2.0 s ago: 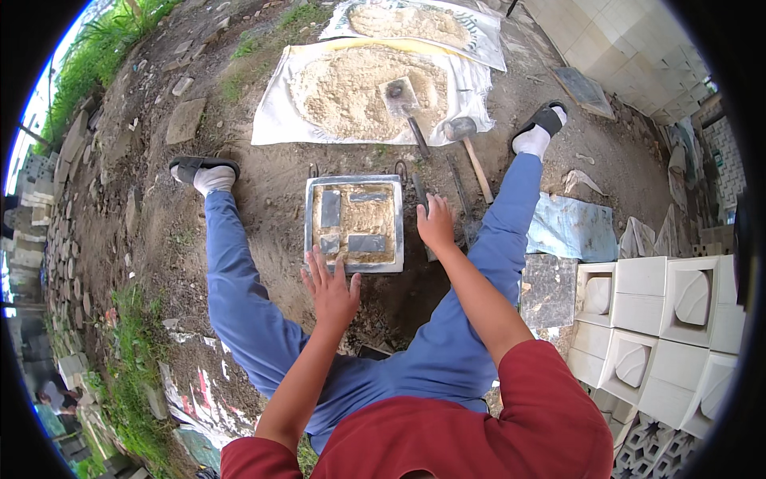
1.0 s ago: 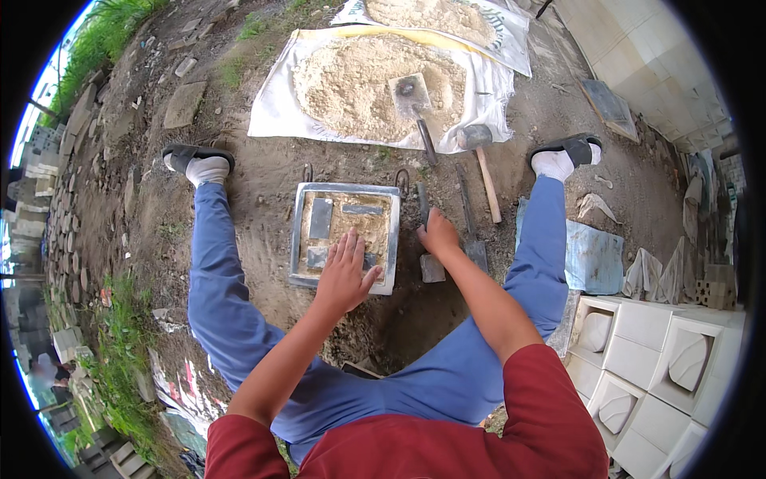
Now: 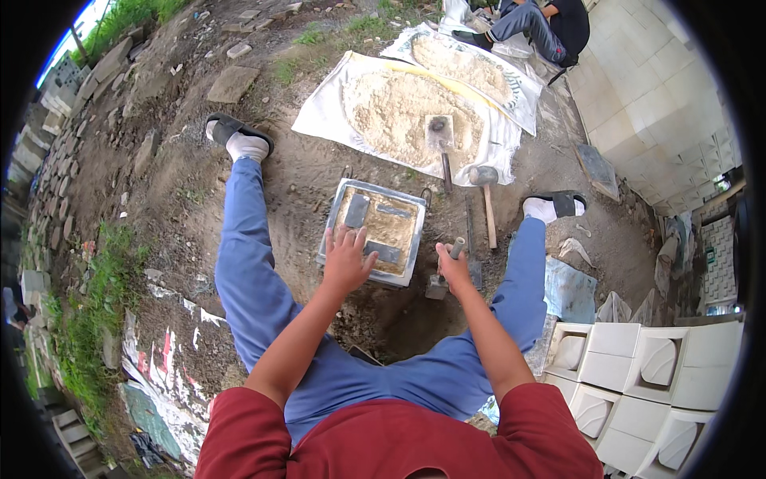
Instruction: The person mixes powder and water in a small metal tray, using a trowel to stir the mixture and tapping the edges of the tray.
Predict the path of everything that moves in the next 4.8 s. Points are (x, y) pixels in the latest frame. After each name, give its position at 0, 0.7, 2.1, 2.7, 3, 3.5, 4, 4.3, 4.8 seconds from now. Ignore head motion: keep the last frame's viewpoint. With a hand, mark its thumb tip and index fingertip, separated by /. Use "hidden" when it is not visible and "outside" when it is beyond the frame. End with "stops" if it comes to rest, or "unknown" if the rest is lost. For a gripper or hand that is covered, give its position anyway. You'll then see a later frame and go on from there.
pipe-handled metal tamper with block head: (445, 269) (442, 274) (452, 264) (455, 264) (456, 265) (454, 268) (477, 264) (444, 238) (379, 183)
left hand: (375, 253)/(362, 229) (394, 257)/(375, 230) (414, 219)/(391, 204) (408, 236)/(410, 209) (379, 227)/(377, 200) (399, 224)/(380, 198) (384, 239)/(376, 215) (372, 236)/(364, 208) (340, 222)/(323, 208)
right hand: (438, 243)/(441, 257) (442, 245)/(440, 260) (434, 242)/(435, 260) (435, 244)/(436, 263) (435, 245)/(436, 263) (434, 245)/(435, 262) (478, 234)/(477, 260) (466, 205)/(466, 237) (428, 161)/(426, 192)

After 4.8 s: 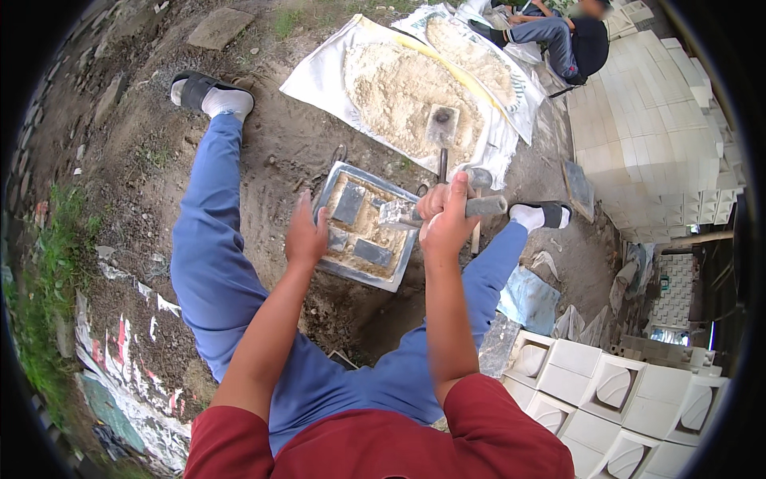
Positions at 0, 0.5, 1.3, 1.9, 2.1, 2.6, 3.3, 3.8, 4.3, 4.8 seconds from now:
pipe-handled metal tamper with block head: (433, 212) (402, 214) (404, 206) (404, 213) (390, 215) (389, 212) (399, 218) (401, 224) (397, 229) (403, 220)
left hand: (326, 210)/(307, 190) (328, 204)/(320, 218) stops
right hand: (461, 175)/(449, 208) (402, 190)/(404, 216) (409, 184)/(406, 211) (402, 191)/(398, 219) (392, 190)/(390, 216) (390, 190)/(390, 216) (395, 195)/(395, 221) (398, 203)/(398, 229) (393, 205)/(394, 230) (403, 197)/(401, 223)

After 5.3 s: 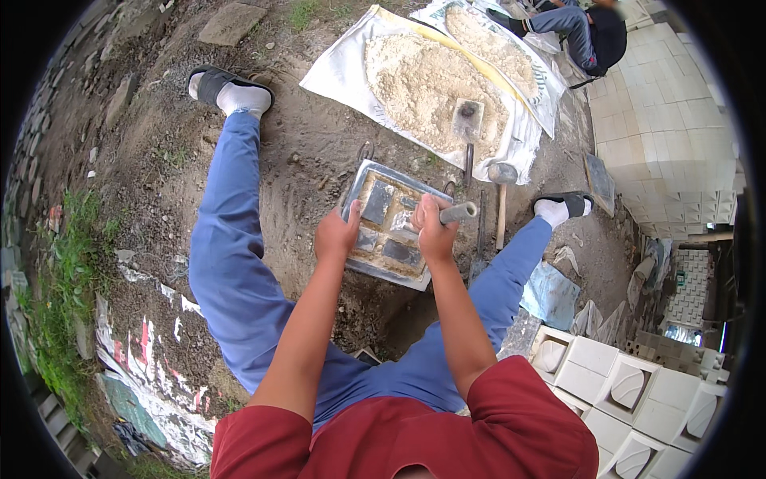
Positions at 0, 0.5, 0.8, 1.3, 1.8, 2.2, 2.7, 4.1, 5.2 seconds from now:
pipe-handled metal tamper with block head: (429, 218) (422, 219) (424, 219) (429, 210) (429, 214) (439, 217) (450, 218) (464, 224) (432, 210)
right hand: (429, 197)/(428, 222) (419, 199)/(419, 222) (420, 199)/(421, 222) (432, 190)/(432, 215) (422, 195)/(423, 219) (433, 197)/(434, 221) (444, 199)/(446, 224) (449, 204)/(445, 228) (423, 196)/(423, 219)

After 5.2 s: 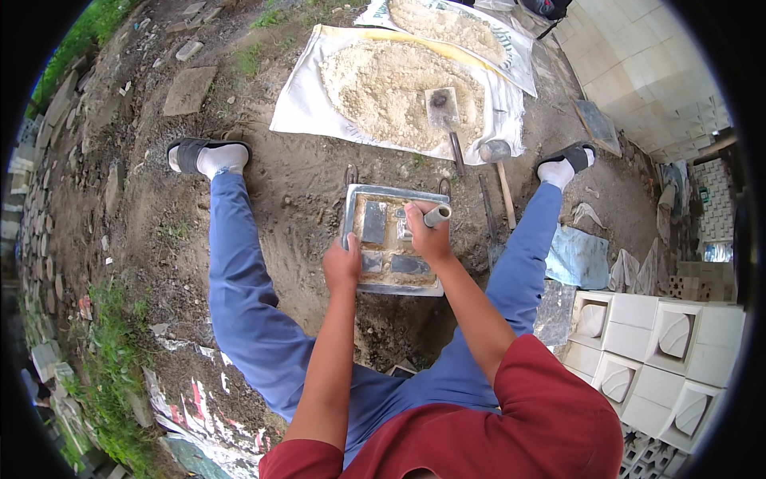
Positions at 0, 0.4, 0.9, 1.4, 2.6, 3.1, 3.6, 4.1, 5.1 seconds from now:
pipe-handled metal tamper with block head: (419, 223) (426, 226) (482, 225) (470, 253) (461, 248) stops
left hand: (351, 234)/(345, 243) (350, 235)/(343, 246) (353, 231)/(345, 242) (342, 228)/(333, 241) (346, 208)/(337, 217) (353, 210)/(342, 225) (352, 213)/(341, 224) (346, 214)/(338, 224) (419, 255)/(397, 225)
right hand: (412, 206)/(419, 229) (414, 205)/(418, 228) (481, 193)/(479, 222) (455, 217)/(455, 234) (424, 214)/(427, 226) (427, 215)/(429, 226) (427, 221)/(431, 228) (420, 222)/(426, 225) (474, 210)/(481, 206)

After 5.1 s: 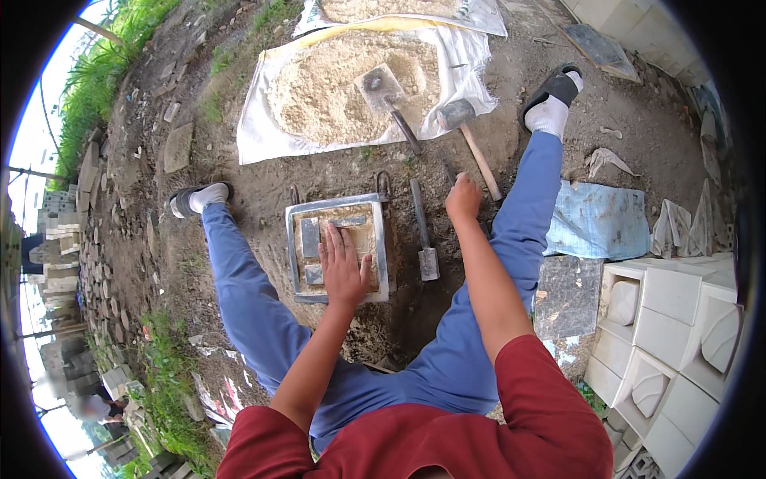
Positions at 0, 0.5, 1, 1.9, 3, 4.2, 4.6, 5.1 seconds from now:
flat-bar metal tamper with thin flat head: (458, 194) (442, 195) (438, 210) (340, 201) (368, 204) (369, 199) (367, 198) (373, 200)
left hand: (367, 253)/(340, 228) (371, 258)/(355, 233) (372, 250)/(357, 227) unknown
right hand: (451, 186)/(459, 180) (430, 188)/(438, 179) (440, 172)/(439, 176) (350, 184)/(361, 179) (363, 176)/(372, 202) (360, 177)/(372, 202) (360, 173)/(374, 199) (362, 181)/(376, 210)

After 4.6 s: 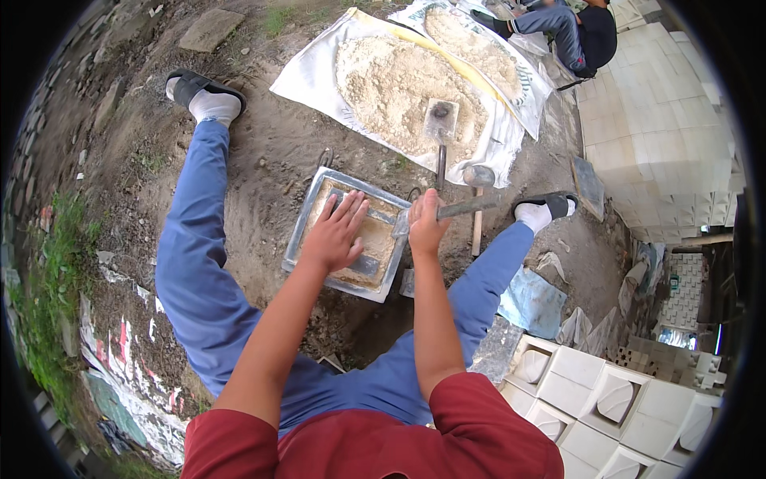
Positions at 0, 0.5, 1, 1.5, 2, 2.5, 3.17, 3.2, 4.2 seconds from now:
flat-bar metal tamper with thin flat head: (438, 213) (447, 219) (437, 231) (438, 268) (432, 279) (423, 276) (423, 274) (429, 278) (430, 257)
right hand: (434, 188)/(428, 214) (436, 197)/(430, 224) (423, 209)/(418, 237) (417, 237)/(411, 265) (417, 251)/(411, 278) (410, 248)/(402, 274) (410, 250)/(404, 277) (413, 252)/(407, 279) (416, 232)/(409, 259)

